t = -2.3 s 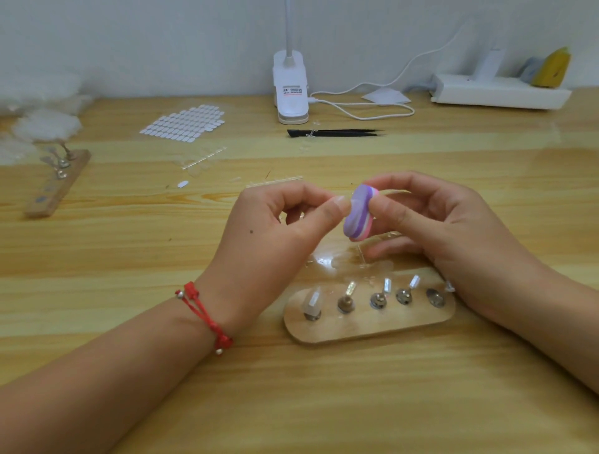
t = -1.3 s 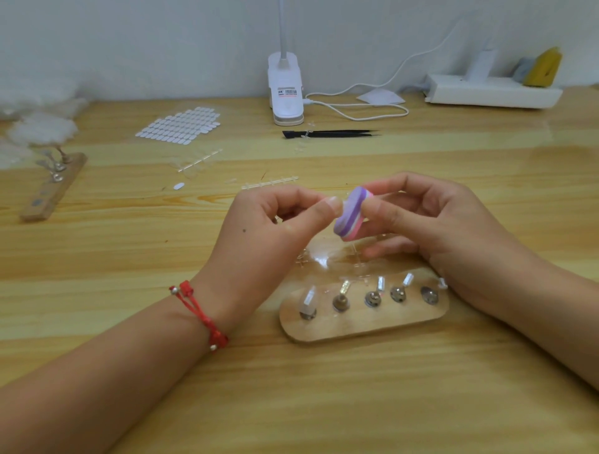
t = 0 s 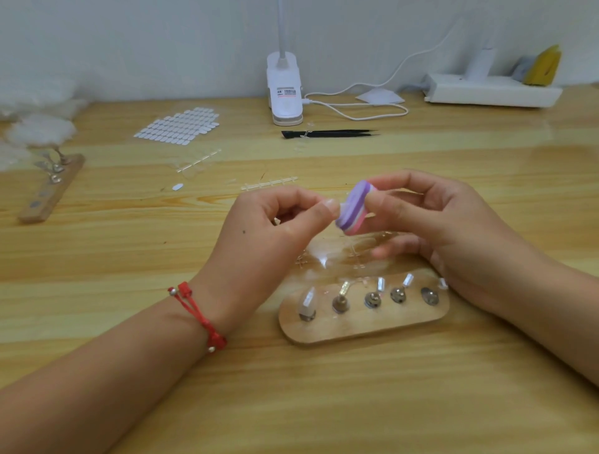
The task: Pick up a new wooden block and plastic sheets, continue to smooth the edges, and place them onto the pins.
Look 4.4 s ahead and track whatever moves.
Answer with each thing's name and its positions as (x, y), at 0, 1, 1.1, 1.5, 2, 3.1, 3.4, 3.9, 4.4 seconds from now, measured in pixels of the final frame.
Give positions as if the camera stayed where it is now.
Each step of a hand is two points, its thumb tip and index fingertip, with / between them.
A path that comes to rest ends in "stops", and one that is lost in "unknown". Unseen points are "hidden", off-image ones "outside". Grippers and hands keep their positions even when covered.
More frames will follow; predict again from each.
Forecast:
purple and pink nail buffer block: (355, 207) (352, 217) (360, 207) (351, 219) (357, 222) (355, 219) (356, 220) (366, 219) (369, 211)
clear plastic nail tip: (341, 208) (334, 205) (335, 205) (340, 204) (344, 209) (344, 204) (344, 205) (352, 215) (371, 234)
left hand: (341, 204)/(343, 220) (340, 209)/(340, 231) (341, 207)/(341, 230) (346, 201)/(348, 223) (344, 199)/(346, 219) (347, 197)/(347, 216) (344, 197)/(347, 217) (364, 210)/(357, 226) (375, 225)/(375, 236)
right hand: (376, 197)/(359, 189) (369, 208)/(351, 198) (375, 201)/(355, 193) (369, 208)/(346, 199) (372, 212)/(346, 203) (373, 205)/(346, 195) (370, 207)/(346, 199) (365, 212)/(347, 199) (367, 199)/(352, 192)

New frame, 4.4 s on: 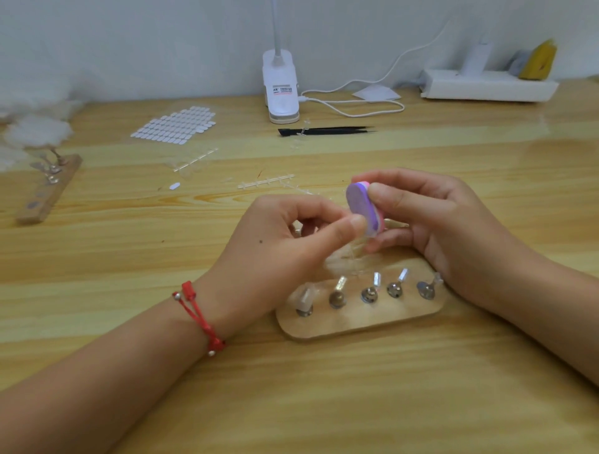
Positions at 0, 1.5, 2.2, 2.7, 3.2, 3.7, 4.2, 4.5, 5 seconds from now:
purple and pink nail buffer block: (364, 207) (362, 207) (408, 201) (391, 228) (401, 214) (402, 217) (402, 220) stops
clear plastic nail tip: (366, 229) (346, 199) (349, 194) (354, 207) (343, 222) (342, 281) stops
left hand: (370, 220)/(370, 232) (347, 198)/(352, 214) (342, 193)/(355, 201) (370, 216)/(358, 199) (355, 244)/(358, 215) (359, 306)/(366, 278) (360, 307)/(366, 280) (355, 306)/(358, 281) (359, 306)/(344, 279)
right hand: (362, 195)/(347, 189) (361, 202)/(369, 190) (351, 208)/(355, 206) (363, 202)/(355, 223) (372, 191)/(356, 202) (369, 193)/(361, 203) stops

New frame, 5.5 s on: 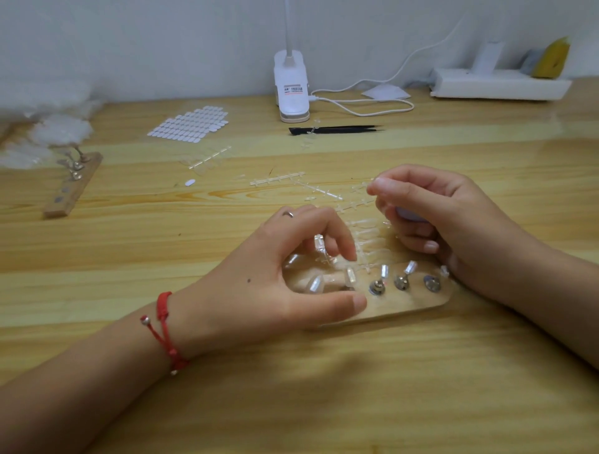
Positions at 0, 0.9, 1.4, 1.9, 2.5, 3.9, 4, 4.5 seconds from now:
purple and pink nail buffer block: (410, 214) (449, 185) (448, 185) (447, 186) (450, 183) (425, 194) stops
clear plastic strip of nail tips: hidden (393, 217) (393, 217) (393, 217) (385, 220) (376, 147) (375, 149) (373, 153)
left hand: (372, 306)/(360, 261) (360, 222)/(367, 212) (368, 222)/(361, 208) (383, 209)/(384, 201) (380, 209)/(381, 206) (348, 181)/(350, 190) (348, 181)/(349, 190) (355, 197)/(354, 208)
right hand: (379, 188)/(371, 197) (422, 149)/(419, 158) (421, 149)/(418, 158) (421, 149)/(416, 159) (425, 150)/(422, 158) (368, 197)/(356, 195) (360, 203)/(355, 198) (362, 206)/(368, 219)

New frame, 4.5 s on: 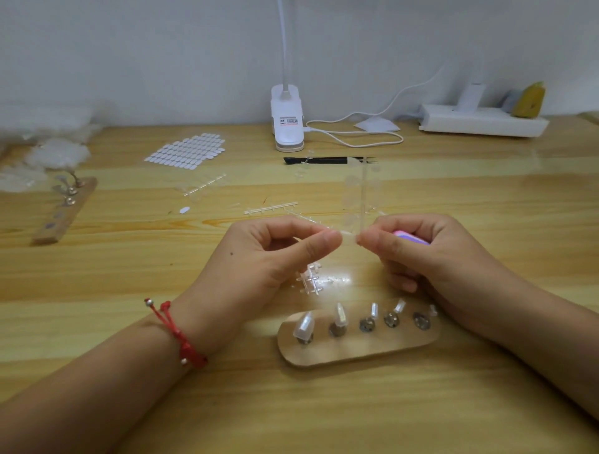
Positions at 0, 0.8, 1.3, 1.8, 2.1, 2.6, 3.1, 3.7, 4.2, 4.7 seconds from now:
purple and pink nail buffer block: (411, 239) (376, 230) (348, 243) (351, 242) (351, 240) (344, 257) (344, 253) (352, 235) (351, 242) (353, 240)
clear plastic nail tip: (344, 234) (334, 235) (338, 230) (341, 242) stops
clear plastic strip of nail tips: (362, 197) (347, 236) hidden hidden hidden hidden hidden hidden hidden hidden
left hand: (345, 238)/(345, 246) (336, 232)/(336, 246) (331, 227)/(334, 240) (335, 235)/(336, 246) (332, 238)/(339, 252) (331, 234)/(334, 252) stops
right hand: (352, 245)/(358, 256) (384, 223)/(361, 197) (364, 255)/(335, 216) (368, 245)/(352, 222) (367, 244)/(352, 222) (362, 256)/(346, 231) (362, 255)/(347, 230) (368, 241)/(354, 220) stops

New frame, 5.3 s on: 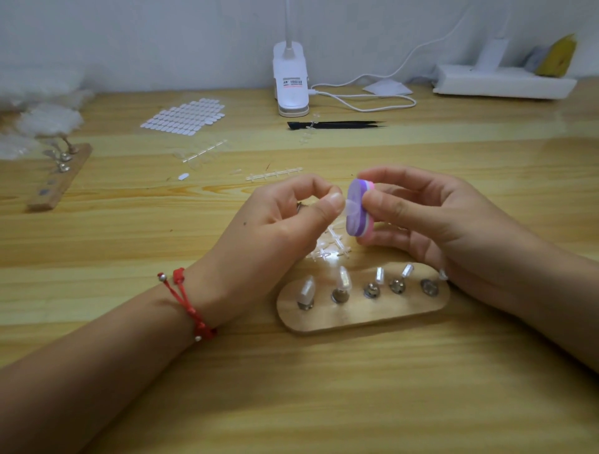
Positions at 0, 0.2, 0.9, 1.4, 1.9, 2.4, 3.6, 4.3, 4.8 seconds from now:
purple and pink nail buffer block: (358, 208) (361, 204) (361, 213) (366, 195) (360, 204) (364, 201) (361, 202) (362, 209) (365, 207)
clear plastic nail tip: (350, 206) (353, 212) (346, 204) (362, 225) (338, 196) (350, 221) (349, 208) (344, 204) (352, 214)
left hand: (341, 197)/(340, 215) (345, 202)/(344, 220) (337, 197)/(336, 214) (353, 214)/(350, 232) (333, 187)/(329, 209) (342, 204)/(338, 226) (341, 198)/(338, 215) (335, 195)/(334, 215) (341, 203)/(339, 221)
right hand: (373, 205)/(354, 185) (375, 202)/(355, 183) (376, 206)/(349, 190) (379, 189)/(355, 175) (381, 196)/(348, 182) (379, 193)/(353, 179) (380, 194)/(351, 179) (376, 200)/(351, 184) (376, 199)/(345, 186)

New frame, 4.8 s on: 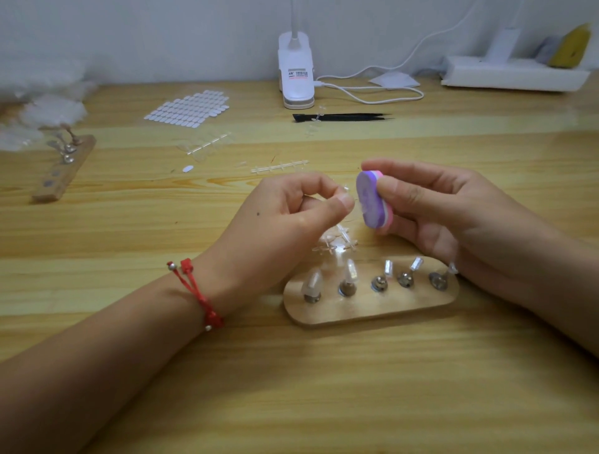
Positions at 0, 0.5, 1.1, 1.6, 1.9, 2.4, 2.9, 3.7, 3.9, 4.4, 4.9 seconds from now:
purple and pink nail buffer block: (373, 199) (371, 207) (365, 206) (361, 206) (360, 207) (358, 206) (358, 206) (353, 206) (352, 208) (354, 209) (357, 207)
clear plastic nail tip: (359, 207) (352, 194) (353, 191) (352, 190) (346, 185) (352, 195) (347, 185) (348, 184) (346, 181) (345, 187) (348, 190)
left hand: (348, 195)/(346, 214) (346, 188)/(345, 208) (349, 181)/(343, 204) (346, 183)/(345, 206) (342, 179)/(337, 201) (348, 186)/(347, 208) (349, 180)/(340, 203) (340, 177)/(338, 199) (338, 177)/(336, 198) (342, 186)/(336, 206) (345, 189)/(338, 211)
right hand: (385, 190)/(353, 178) (384, 193)/(346, 182) (382, 197)/(352, 180) (383, 201)/(352, 179) (380, 205)/(350, 181) (379, 200)/(349, 179) (377, 200)/(347, 182) (375, 207)/(356, 183) (374, 210)/(356, 187) (377, 206)/(351, 184) (378, 200)/(352, 182)

